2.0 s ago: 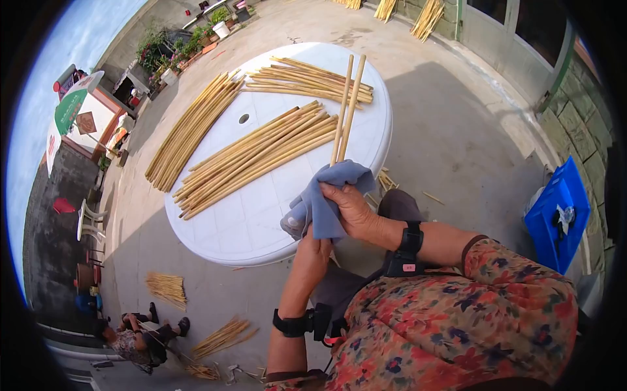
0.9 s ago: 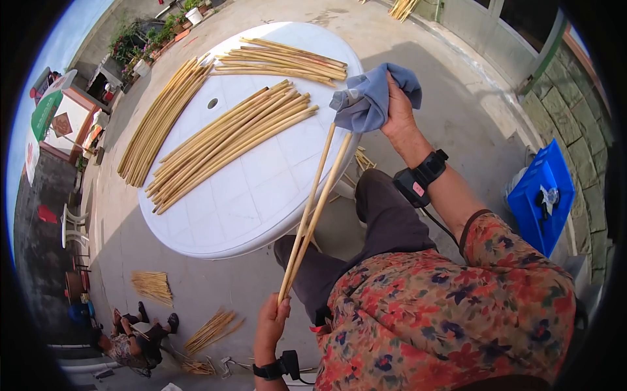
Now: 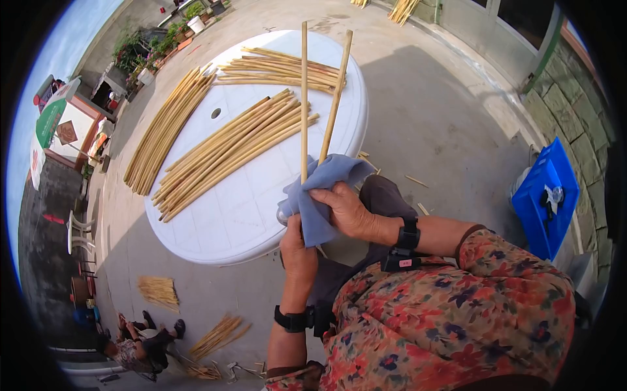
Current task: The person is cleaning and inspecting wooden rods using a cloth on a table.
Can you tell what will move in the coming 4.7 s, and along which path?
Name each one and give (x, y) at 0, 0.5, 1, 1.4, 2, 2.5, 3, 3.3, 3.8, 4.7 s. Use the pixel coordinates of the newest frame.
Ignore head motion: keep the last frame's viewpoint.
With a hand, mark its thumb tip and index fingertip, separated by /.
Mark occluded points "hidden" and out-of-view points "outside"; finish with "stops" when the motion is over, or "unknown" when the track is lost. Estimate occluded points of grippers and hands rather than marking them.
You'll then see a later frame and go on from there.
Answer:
blue cloth: (318, 191) (354, 138) (352, 145) (313, 194) (362, 110) (260, 187) stops
pair of wooden rods: (316, 137) (328, 188) (259, 178) (331, 144) (350, 219) (190, 210) (206, 157) (230, 105) (283, 52) hidden
left hand: (311, 221)/(306, 216) (306, 273)/(301, 270) (276, 272)/(289, 271) (316, 215)/(328, 229) (300, 290)/(308, 295) (241, 272)/(251, 270) (238, 177)/(251, 174) (274, 129)/(286, 128) (265, 216)/(259, 201) (267, 219)/(261, 207)
right hand: (311, 185)/(303, 184) (357, 115)/(343, 118) (358, 123)/(344, 125) (313, 187)/(304, 189) (374, 85)/(364, 84) (282, 191)/(269, 171) (289, 220)/(284, 208) (309, 170)/(305, 160) (345, 73)/(347, 72) (307, 114)/(300, 109)

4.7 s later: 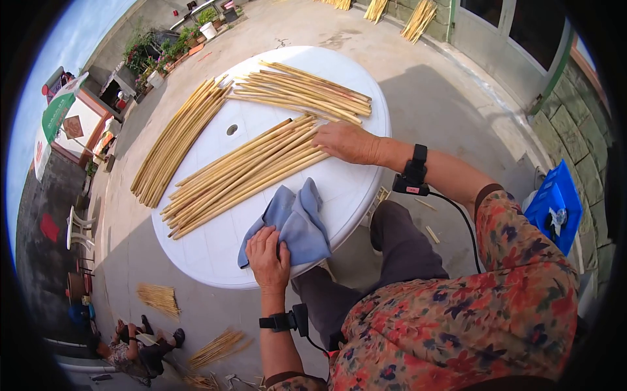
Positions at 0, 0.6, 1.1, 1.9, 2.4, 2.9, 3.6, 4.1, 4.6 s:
blue cloth: (291, 225) (291, 225) (275, 242) (296, 258) (283, 267) (286, 282) (284, 272) (288, 251) (289, 246)
pair of wooden rods: (250, 194) (246, 196) (245, 201) (258, 178) (262, 149) (220, 213) (199, 208) (212, 216) (227, 220)
left hand: (281, 244)/(277, 232) (282, 245)/(276, 234) (280, 241)/(274, 229) (283, 261)/(282, 255) (236, 238)/(246, 227) (237, 239)/(249, 231) (257, 230)/(269, 214) (267, 232)/(282, 218) (252, 216)/(265, 215)
right hand: (326, 142)/(320, 136) (323, 160)/(321, 156) (331, 168)/(327, 166) (353, 191)/(352, 192) (352, 208)/(350, 209) (323, 258)/(318, 250) (306, 239)/(305, 224) (308, 239)/(310, 224) (318, 238)/(318, 228)

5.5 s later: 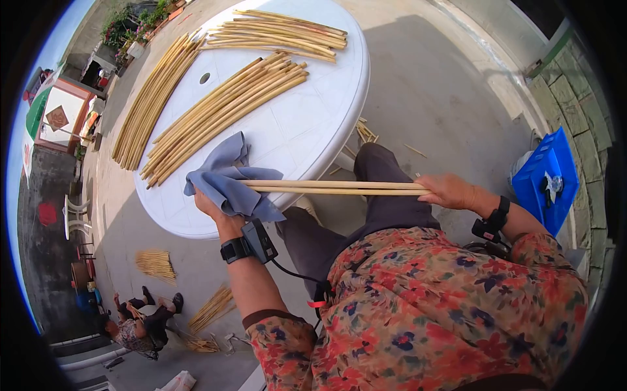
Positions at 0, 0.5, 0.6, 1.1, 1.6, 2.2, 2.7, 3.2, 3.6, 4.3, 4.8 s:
blue cloth: (227, 182) (239, 176) (243, 170) (232, 187) (241, 174) (257, 162) (234, 167) (187, 179) (256, 165) (254, 160) (275, 152)
pair of wooden rods: (318, 187) (323, 103) (300, 102) (271, 121) (231, 125) (189, 143) (236, 160) (345, 154) (240, 99) (212, 172) (222, 126)
left hand: (206, 172)/(226, 167) (210, 172)/(218, 158) (218, 172)/(223, 161) (210, 189)/(218, 179) (213, 174)/(227, 153) (225, 157)/(237, 149) (197, 156)/(206, 147) (199, 156)/(197, 152) (215, 163)/(227, 146) (218, 157)/(234, 153) (245, 140)/(265, 126)
right hand: (422, 199)/(418, 184) (422, 167)/(419, 162) (403, 157)/(398, 158) (370, 158)/(366, 159) (338, 161)/(333, 159) (270, 175)/(273, 165) (350, 190)/(349, 179) (452, 194)/(450, 190) (347, 147)/(349, 166) (327, 185)/(326, 192) (326, 160)/(331, 164)

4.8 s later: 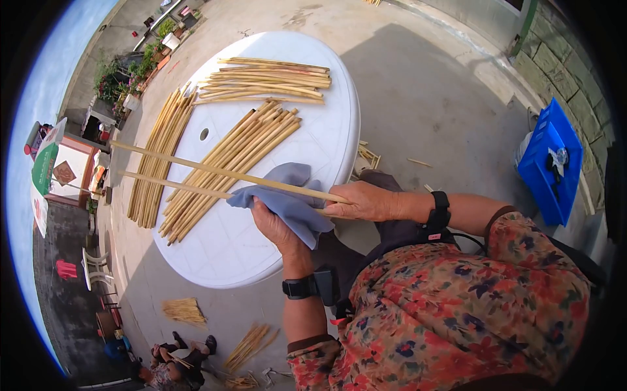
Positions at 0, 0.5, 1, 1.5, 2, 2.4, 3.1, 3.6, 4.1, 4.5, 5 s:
blue cloth: (284, 200) (284, 206) (221, 238) (274, 222) (268, 204) (235, 218) (274, 190) (270, 209) (278, 229) (246, 239) (202, 248)
pair of wooden rods: (233, 185) (221, 206) (333, 199) (219, 207) (235, 215) (324, 217) (227, 188) (258, 134) (297, 227) (331, 205) (325, 97)
left hand: (256, 194)/(271, 179) (247, 205)/(262, 192) (188, 241)/(195, 223) (237, 225)/(250, 203) (231, 204)/(237, 196) (198, 215)/(205, 203) (238, 213)/(246, 186) (282, 199)/(272, 192) (286, 239)/(281, 238) (250, 251)/(245, 244) (202, 248)/(202, 242)
right hand: (331, 202)/(336, 203) (330, 226)/(333, 216) (443, 203)/(442, 203) (325, 210)/(324, 201) (341, 220)/(336, 210) (429, 213)/(424, 206) (337, 222)/(336, 227) (358, 203)/(348, 191) (387, 184)/(381, 180) (412, 165)/(405, 160) (444, 129)/(438, 121)

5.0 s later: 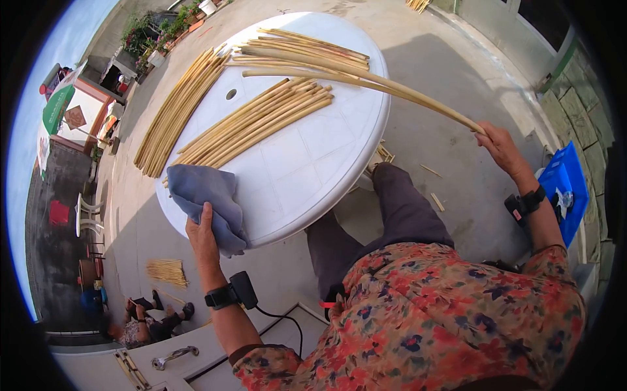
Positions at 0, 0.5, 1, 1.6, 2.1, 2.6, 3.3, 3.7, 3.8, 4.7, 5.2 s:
blue cloth: (209, 202) (295, 179) (300, 178) (313, 170) (292, 180) (214, 211) (306, 181) (246, 192) (237, 187) (242, 190) (244, 192)
pair of wooden rods: (367, 80) (278, 137) (277, 146) (262, 152) (262, 173) (376, 170) (277, 187) (324, 216) (339, 219) (301, 34) hidden
left hand: (210, 202)/(210, 197) (253, 183)/(273, 158) (281, 194)/(288, 163) (299, 162)/(299, 156) (248, 171)/(257, 162) (177, 206)/(188, 193) (269, 170)/(287, 158) (208, 181)/(225, 165) (208, 181)/(208, 169) (261, 199)/(251, 202) (265, 203)/(252, 201)
right hand: (473, 137)/(468, 128) (347, 172)/(337, 176) (340, 174)/(332, 184) (340, 191)/(340, 186) (359, 206)/(356, 197) (463, 206)/(462, 200) (351, 203)/(353, 222) (430, 217)/(429, 228) (449, 219)/(446, 228) (349, 54)/(343, 46) (344, 58)/(342, 53)

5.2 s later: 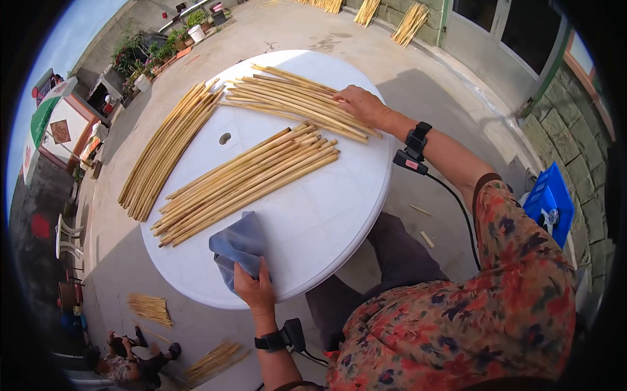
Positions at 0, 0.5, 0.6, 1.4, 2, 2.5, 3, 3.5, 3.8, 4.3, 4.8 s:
blue cloth: (239, 246) (240, 246) (240, 247) (229, 247) (225, 267) (225, 266) (229, 266) (201, 320) (288, 257) (311, 242) (290, 250)
pair of wooden rods: hidden hidden (257, 197) (239, 204) (253, 224) (260, 219) (249, 192) (253, 172) (229, 228) (235, 230) (249, 248)
left hand: (261, 258)/(247, 256) (262, 257)/(246, 255) (262, 257)/(245, 255) (247, 259)/(240, 255) (214, 274)/(212, 262) (207, 280)/(207, 267) (202, 285)/(206, 265) (170, 345)/(177, 297) (239, 279)/(250, 251) (304, 252)/(301, 241) (252, 242)/(271, 219)
right hand: (340, 106)/(338, 100) (350, 131)/(348, 110) (348, 126)/(346, 106) (318, 168)/(318, 162) (340, 193)/(334, 190) (352, 196)/(345, 191) (355, 192)/(348, 182) (372, 200)/(365, 190) (333, 237)/(324, 225) (326, 258)/(325, 257) (348, 265)/(349, 262)

